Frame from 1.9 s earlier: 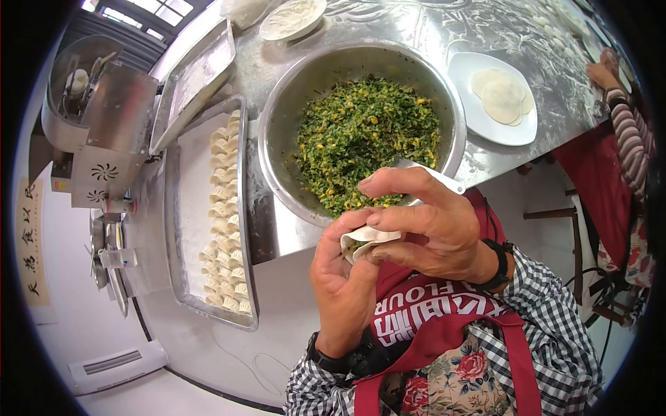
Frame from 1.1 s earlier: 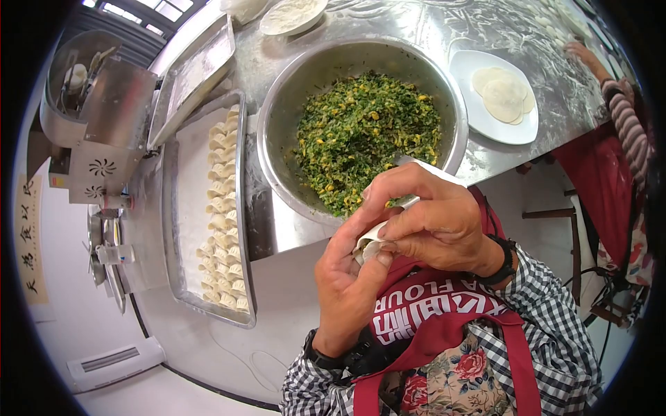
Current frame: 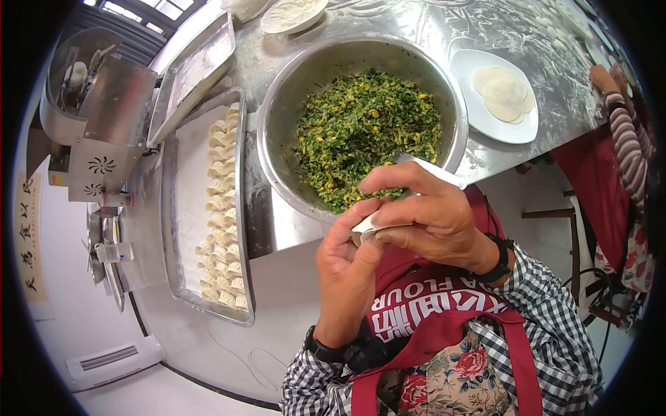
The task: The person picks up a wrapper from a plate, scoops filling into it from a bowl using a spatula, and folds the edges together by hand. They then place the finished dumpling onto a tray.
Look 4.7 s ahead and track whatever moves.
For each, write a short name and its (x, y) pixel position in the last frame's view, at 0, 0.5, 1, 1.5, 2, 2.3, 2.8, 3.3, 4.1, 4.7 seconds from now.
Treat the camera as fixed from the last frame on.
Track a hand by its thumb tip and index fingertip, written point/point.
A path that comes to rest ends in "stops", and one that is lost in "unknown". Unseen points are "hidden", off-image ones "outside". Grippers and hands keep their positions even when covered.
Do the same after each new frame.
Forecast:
white filled dumpling: (370, 229) (382, 228) (374, 228) (385, 228) (373, 226) (376, 234) (379, 235) (373, 229) (381, 235) (385, 235)
left hand: (383, 238)/(368, 198) (385, 244)/(374, 202) (381, 233)/(371, 199) (387, 241)/(373, 198) (382, 234)/(370, 195) (388, 240)/(375, 197) (386, 244)/(361, 188) (383, 234)/(371, 197) (386, 245)/(367, 193) (365, 237)/(390, 207)

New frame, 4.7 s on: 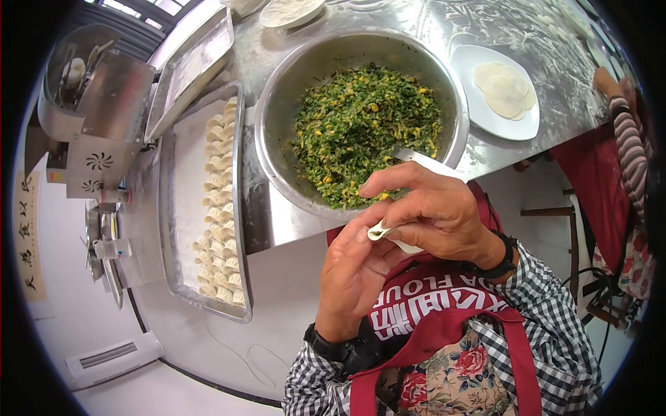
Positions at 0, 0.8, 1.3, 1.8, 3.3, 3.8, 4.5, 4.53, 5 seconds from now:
white filled dumpling: (383, 231) (390, 230) (386, 234) (395, 234) (412, 256) stops
left hand: (363, 232)/(388, 202) (372, 245)/(389, 206) (377, 247)/(384, 203) (367, 242)/(386, 211) (343, 234)/(390, 210) (350, 233)/(391, 213) stops
right hand: (390, 231)/(384, 224) (388, 230)/(383, 221) (391, 234)/(392, 227) (391, 245)/(377, 231) (390, 244)/(395, 242) (395, 257)/(393, 248) (388, 253)/(386, 244) (389, 254)/(387, 244) (391, 254)/(391, 245)

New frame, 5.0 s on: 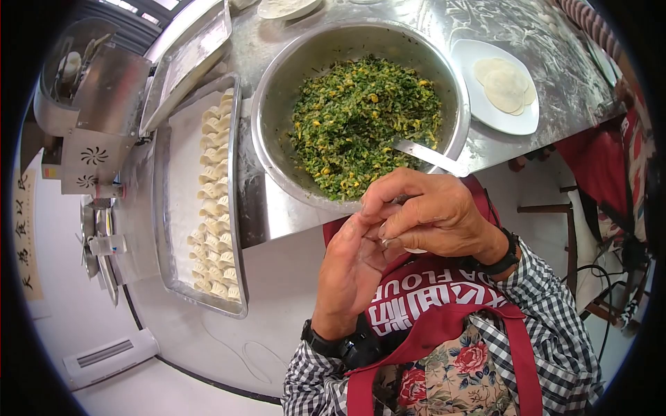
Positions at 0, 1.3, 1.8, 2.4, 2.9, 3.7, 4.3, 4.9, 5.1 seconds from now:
white filled dumpling: (413, 251) (382, 234) (381, 234) (385, 232) (378, 236) (376, 244) (376, 242) (368, 234) (367, 234)
left hand: (347, 223)/(387, 203) (364, 220)/(380, 197) (360, 220)/(374, 187) (360, 215)/(371, 185) (350, 217)/(369, 188) (346, 216)/(369, 194) (351, 222)/(368, 210) (341, 222)/(357, 208) (338, 224)/(355, 208)
right hand: (391, 247)/(391, 237) (387, 237)/(385, 228) (386, 239)/(388, 229) (378, 243)/(375, 224) (373, 251)/(367, 217) (375, 264)/(360, 221) (375, 251)/(370, 223) (383, 240)/(387, 224) (378, 244)/(387, 223)

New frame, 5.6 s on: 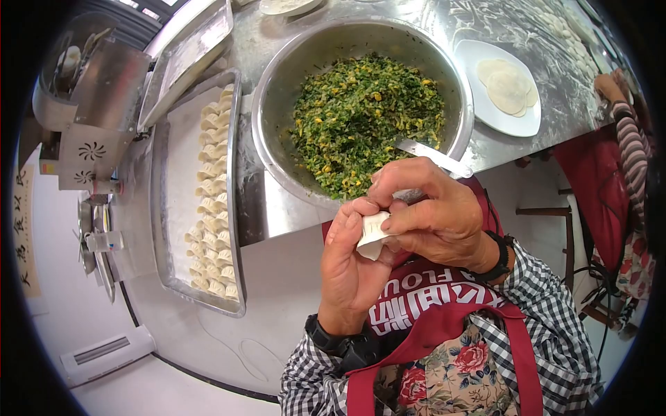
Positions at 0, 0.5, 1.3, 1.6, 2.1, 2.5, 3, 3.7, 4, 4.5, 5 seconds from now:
white filled dumpling: (373, 233) (377, 244) (387, 244) (389, 236) (388, 241) (392, 240) (397, 243) (402, 230) (407, 250) (399, 237) (391, 237)
left hand: (346, 213)/(365, 204) (341, 213)/(381, 205) (357, 217)/(399, 194) (361, 218)/(402, 195) (368, 224)/(405, 201) (371, 226)/(409, 206) (370, 226)/(417, 215) (369, 226)/(413, 209) (362, 234)/(409, 209) (363, 226)/(402, 201) (374, 226)/(395, 197)
right hand: (385, 241)/(391, 224) (381, 249)/(382, 233) (393, 243)/(392, 233) (396, 235)/(395, 224) (395, 241)/(393, 232) (397, 239)/(395, 233) (397, 247)/(398, 241) (400, 267)/(396, 250) (401, 260)/(386, 236) (403, 258)/(399, 249) (398, 248)/(395, 237)

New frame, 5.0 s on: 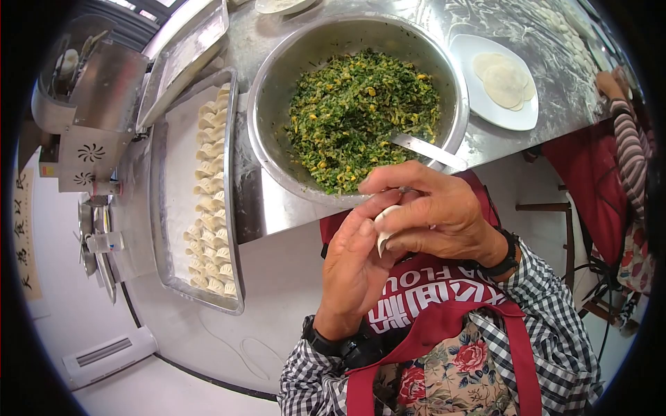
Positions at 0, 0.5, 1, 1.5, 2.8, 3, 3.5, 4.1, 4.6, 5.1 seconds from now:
white filled dumpling: (385, 231) (389, 236) (386, 235) (388, 244) (390, 239) (387, 243) (385, 242) (371, 221) (366, 213) (374, 205)
left hand: (368, 220)/(389, 191) (371, 222)/(386, 191) (368, 221)/(386, 190) (361, 216)/(386, 190) (372, 222)/(387, 189) (374, 220)/(385, 190) (368, 219)/(382, 194) (337, 210)/(369, 187) (327, 217)/(357, 175) (349, 218)/(364, 172)
right hand: (391, 242)/(388, 230) (393, 238)/(391, 231) (391, 241)/(390, 228) (393, 240)/(391, 228) (389, 235)/(379, 218) (388, 234)/(377, 222) (389, 235)/(378, 220) (409, 208)/(410, 191) (385, 253)/(392, 234) (373, 232)/(378, 217)

